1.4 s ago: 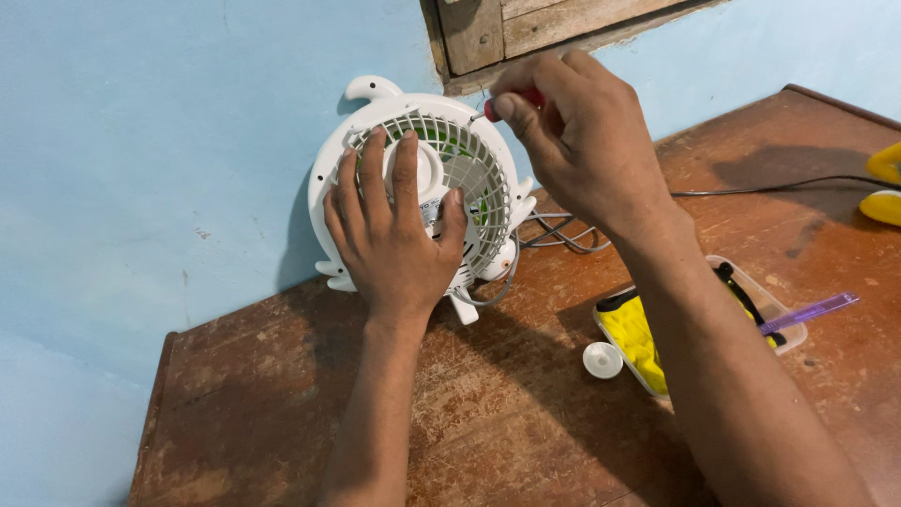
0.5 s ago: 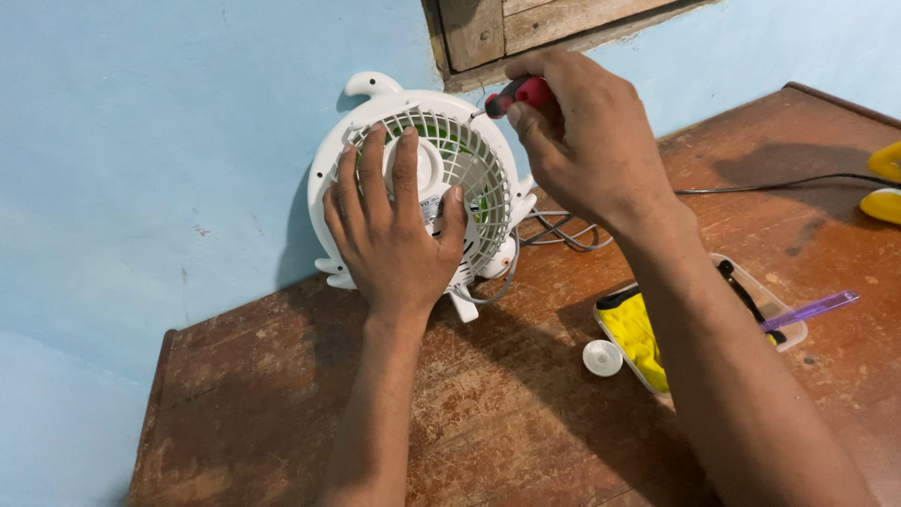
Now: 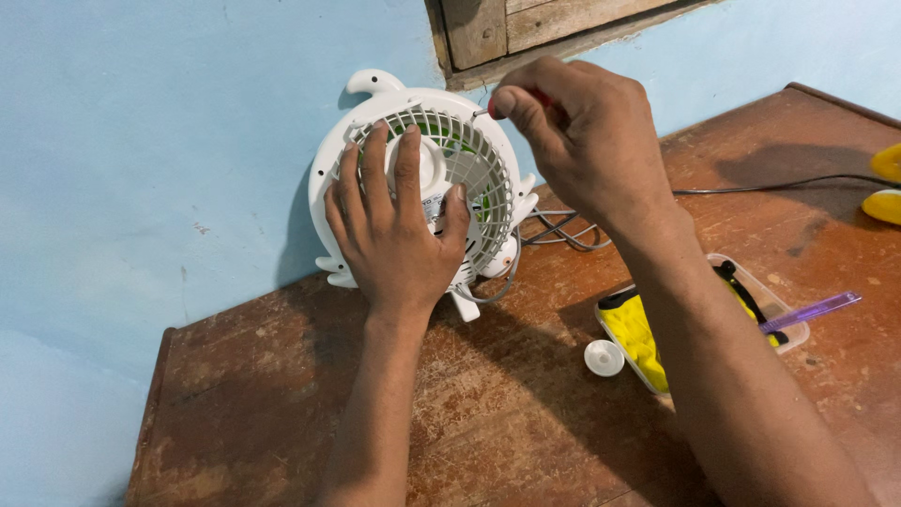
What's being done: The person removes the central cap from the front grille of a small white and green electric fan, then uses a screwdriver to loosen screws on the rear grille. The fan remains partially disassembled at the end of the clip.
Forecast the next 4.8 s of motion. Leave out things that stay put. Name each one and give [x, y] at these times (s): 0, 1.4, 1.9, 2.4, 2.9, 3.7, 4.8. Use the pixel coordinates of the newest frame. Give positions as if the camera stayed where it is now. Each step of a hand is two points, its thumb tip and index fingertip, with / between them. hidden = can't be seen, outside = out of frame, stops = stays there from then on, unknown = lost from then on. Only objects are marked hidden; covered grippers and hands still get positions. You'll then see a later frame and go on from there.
right hand: [498, 103]/[506, 94] [506, 107]/[512, 97] [503, 106]/[519, 61] [501, 112]/[514, 79] [519, 120]/[528, 62] [511, 110]/[537, 45] [508, 117]/[527, 48]

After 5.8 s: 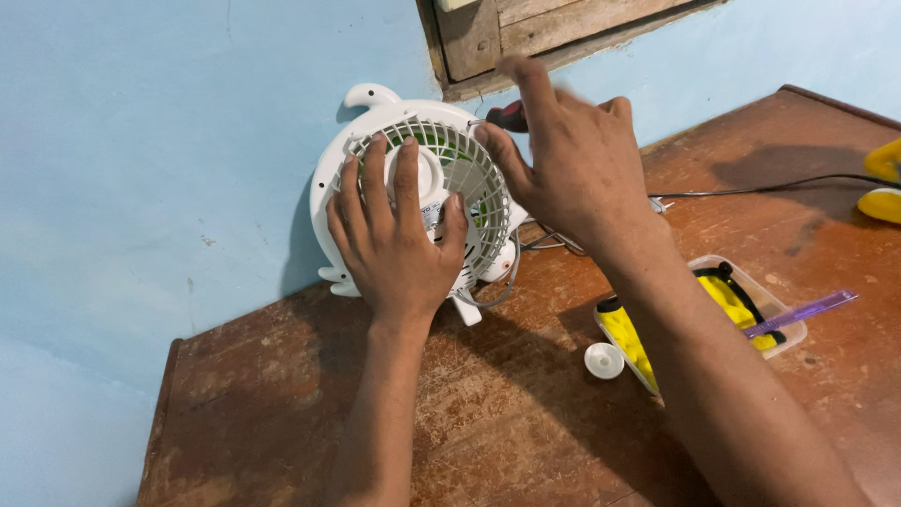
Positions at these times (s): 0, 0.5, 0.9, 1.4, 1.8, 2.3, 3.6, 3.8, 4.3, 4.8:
red and black screwdriver: [510, 117] [517, 113] [517, 103] [522, 111] [549, 68] [568, 226] [571, 216] [572, 217] [562, 215] [564, 214]
left hand: [451, 197]/[408, 145] [452, 198]/[407, 144] [451, 198]/[407, 144] [451, 200]/[406, 144] [449, 200]/[406, 146] [451, 194]/[406, 144] [465, 289]/[440, 249] stops
right hand: [501, 131]/[512, 69] [497, 123]/[516, 92] [495, 120]/[517, 68] [502, 117]/[522, 97] [558, 83]/[567, 36] [569, 251]/[588, 212] [568, 215]/[575, 203] [570, 224]/[578, 196] [571, 215]/[573, 195] [567, 212]/[571, 185]

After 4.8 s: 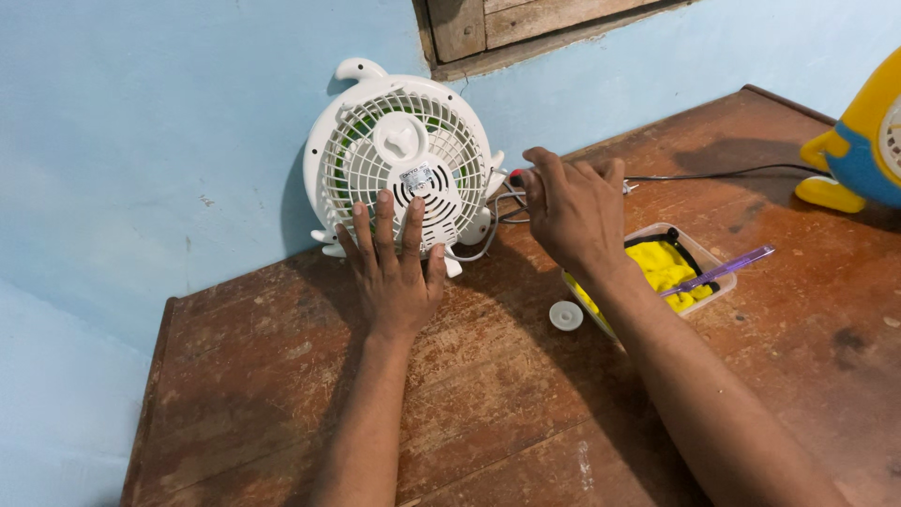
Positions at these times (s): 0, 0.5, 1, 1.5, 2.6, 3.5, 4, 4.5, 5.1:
left hand: [441, 246]/[417, 207] [441, 246]/[418, 206] [442, 246]/[418, 205] [441, 246]/[418, 206] [439, 245]/[417, 207] [441, 245]/[418, 205] [459, 260]/[467, 240] [468, 265]/[473, 274] [461, 269]/[488, 242]
right hand: [525, 175]/[530, 152] [526, 179]/[534, 158] [521, 181]/[534, 137] [516, 182]/[524, 141] [519, 178]/[531, 135] [517, 178]/[534, 109] [526, 185]/[534, 116] [523, 182]/[541, 129] [524, 172]/[554, 134]

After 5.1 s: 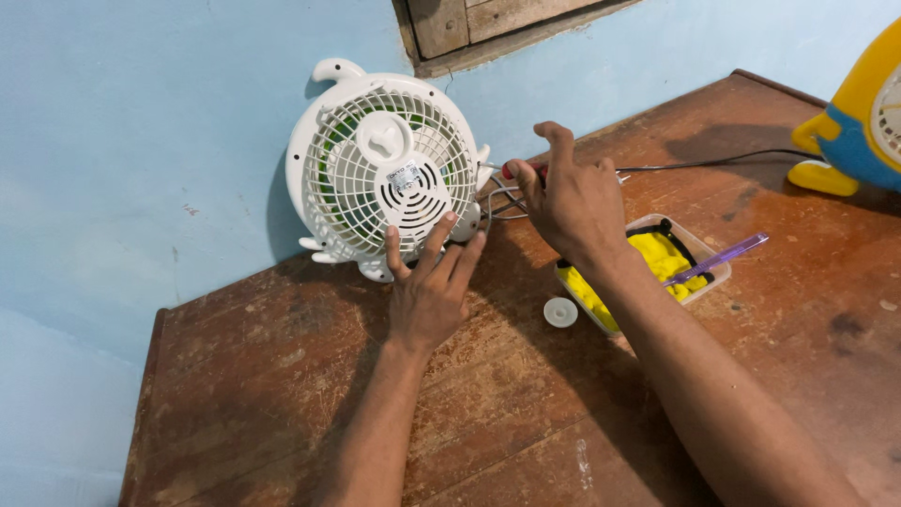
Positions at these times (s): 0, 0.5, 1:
left hand: [455, 270]/[481, 241] [472, 276]/[467, 275] [472, 272]/[468, 271]
right hand: [514, 169]/[543, 129] [515, 173]/[535, 127] [520, 174]/[519, 145]

